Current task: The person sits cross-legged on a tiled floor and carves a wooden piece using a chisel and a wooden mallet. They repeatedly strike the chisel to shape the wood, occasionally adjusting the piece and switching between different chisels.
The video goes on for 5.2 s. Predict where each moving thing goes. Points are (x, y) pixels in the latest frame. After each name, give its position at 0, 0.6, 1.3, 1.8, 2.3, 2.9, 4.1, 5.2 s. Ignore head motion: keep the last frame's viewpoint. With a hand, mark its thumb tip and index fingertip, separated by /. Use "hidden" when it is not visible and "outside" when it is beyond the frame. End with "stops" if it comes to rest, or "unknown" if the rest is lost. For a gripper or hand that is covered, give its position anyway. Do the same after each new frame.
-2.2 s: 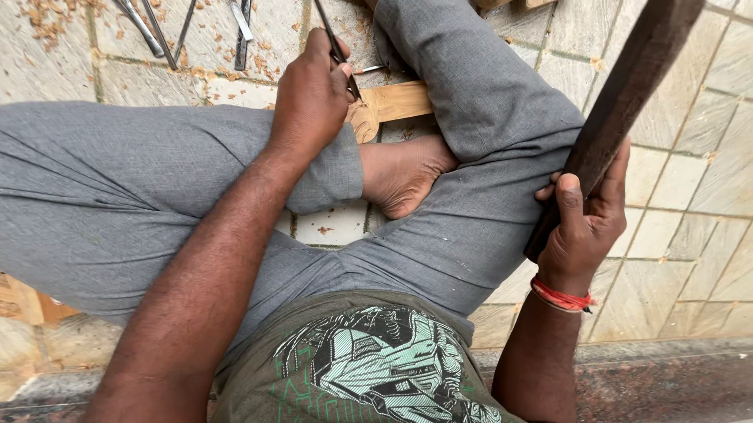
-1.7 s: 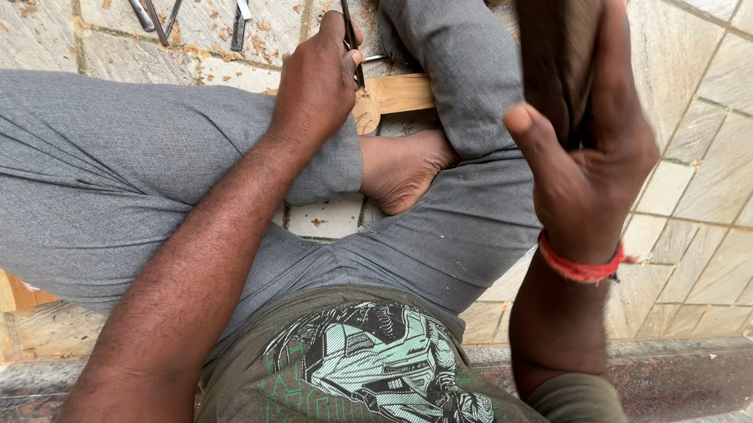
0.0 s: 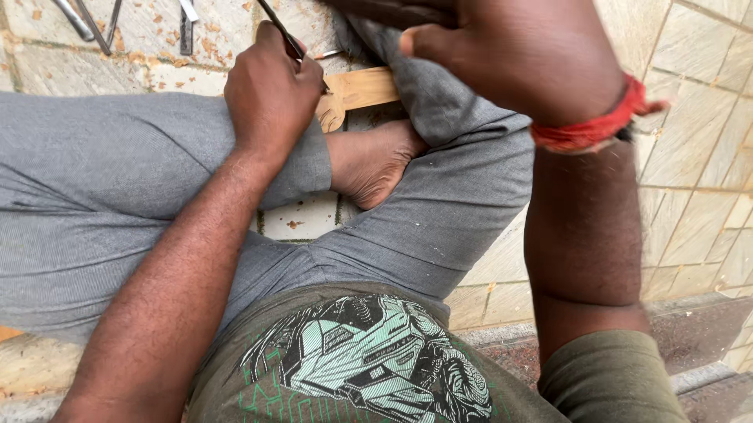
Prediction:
dark wooden mallet: (400, 12) (445, 26) (428, 23) (362, 28) (476, 71) (578, 110) (559, 124) (479, 106)
light carved wooden piece: (351, 93) (351, 93) (351, 93) (351, 93) (351, 93) (349, 69) (338, 92) (338, 92)
thin dark metal chisel: (289, 41) (284, 44) (302, 50) (298, 49) (299, 48) (334, 44) (368, 30) (383, 50)
left hand: (309, 58)/(292, 49) (296, 58)/(282, 40) (311, 56)/(293, 36) (303, 59)/(286, 38) (302, 62)/(288, 47) (332, 100)/(301, 54) (357, 67)/(365, 61) (353, 71)/(363, 66)
right hand: (421, 40)/(447, 5) (426, 61)/(435, 14) (380, 44)/(419, 47) (383, 53)/(401, 24) unknown

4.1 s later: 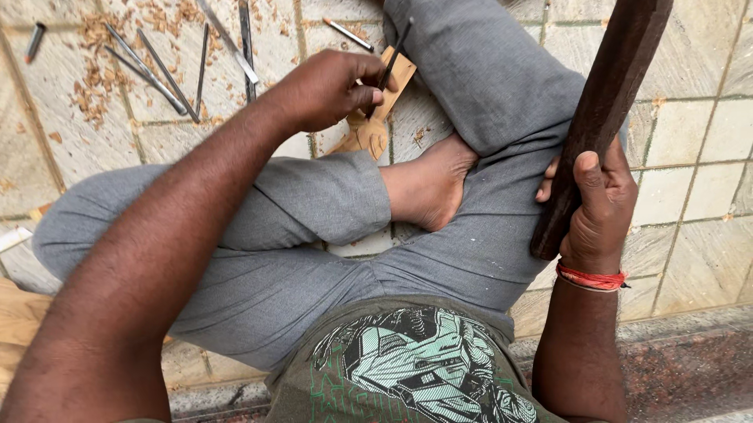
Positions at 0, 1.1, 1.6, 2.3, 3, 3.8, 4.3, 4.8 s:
dark wooden mallet: (602, 118) (500, 115) (500, 119) (487, 130) (473, 153) (492, 161) (496, 148) (502, 126)
thin dark metal chisel: (392, 61) (411, 74) (414, 89) (419, 98) (421, 107) (417, 95) (414, 88) (412, 87)
left hand: (385, 96)/(393, 88) (384, 99)/(392, 93) (384, 108)/(388, 103) (380, 107)/(390, 103) (376, 113)/(390, 115) (372, 100)/(379, 98) (361, 102)/(380, 86) (362, 100)/(376, 93)
right hand: (587, 150)/(583, 115) (470, 174)/(528, 104) (460, 186)/(527, 129) (450, 205)/(508, 146) (446, 216)/(499, 162) (463, 213)/(507, 163) (469, 212)/(518, 162) (459, 209)/(518, 155)

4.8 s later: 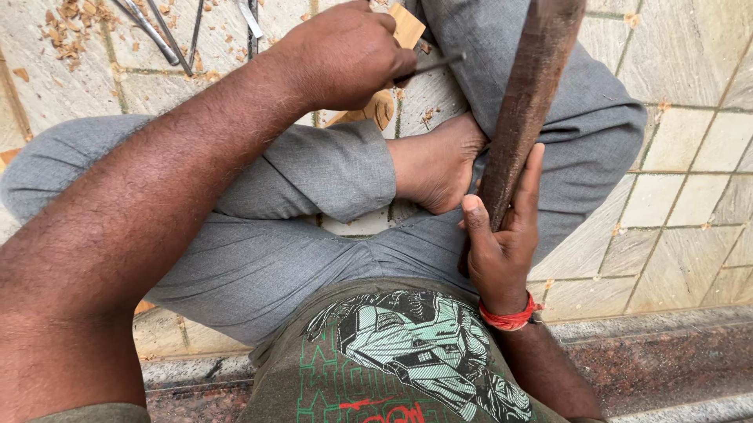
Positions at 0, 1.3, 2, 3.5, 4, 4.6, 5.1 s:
dark wooden mallet: (524, 118) (482, 149) (639, 136) (619, 140) (620, 127) (550, 91) (464, 74)
thin dark metal chisel: (428, 67) hidden (298, 38) (315, 23) stops
thick steel gouge chisel: (149, 32) (149, 32) (149, 32) (148, 1) (303, 97) (310, 90) (311, 92)
left hand: (375, 75)/(392, 69) (378, 77)/(383, 76) (276, 57)/(278, 49) (161, 2)/(160, 6) (350, 56)/(348, 54) (363, 63)/(355, 45) (361, 71)/(360, 50)
right hand: (468, 200)/(535, 149) (458, 206)/(505, 153) (568, 190)/(643, 160) (563, 190)/(634, 150) (561, 182)/(636, 141) (486, 171)/(589, 111) (443, 129)/(489, 58)

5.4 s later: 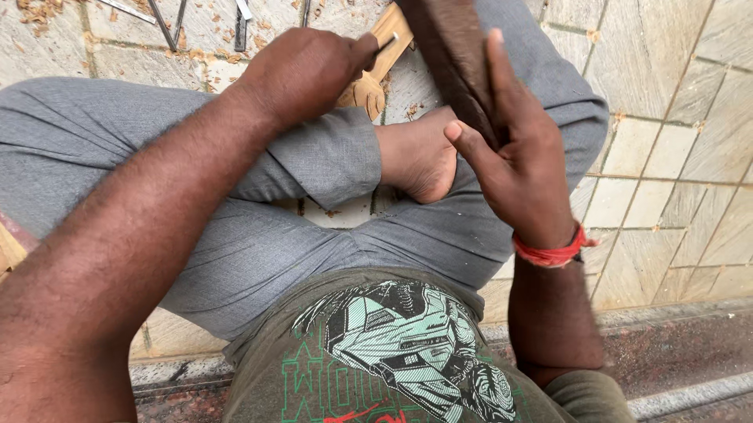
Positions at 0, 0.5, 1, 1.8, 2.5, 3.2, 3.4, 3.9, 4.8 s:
dark wooden mallet: (456, 65) (505, 87) (437, 64) (488, 82) (439, 69) (515, 82) (600, 123) (634, 119) (645, 119)
light carved wooden piece: (372, 73) (372, 73) (372, 73) (372, 73) (372, 73) (372, 73) (372, 73) (393, 61) (366, 24)
thick steel gouge chisel: (376, 51) (364, 43) (369, 40) (372, 38) (371, 40) (362, 85) hidden hidden outside
left hand: (349, 70)/(363, 51) (363, 63)/(358, 39) (365, 66)/(359, 44) (363, 69)/(357, 46) (358, 66)/(357, 45) (347, 88)/(355, 77) (294, 54)/(301, 47) (386, 100)/(341, 53) outside
right hand: (449, 132)/(499, 43) (481, 146)/(539, 65) (453, 144)/(490, 61) (469, 134)/(526, 58) (447, 141)/(490, 60) (501, 164)/(549, 93) (565, 177)/(613, 131) (579, 160)/(622, 128) (580, 170)/(639, 135)

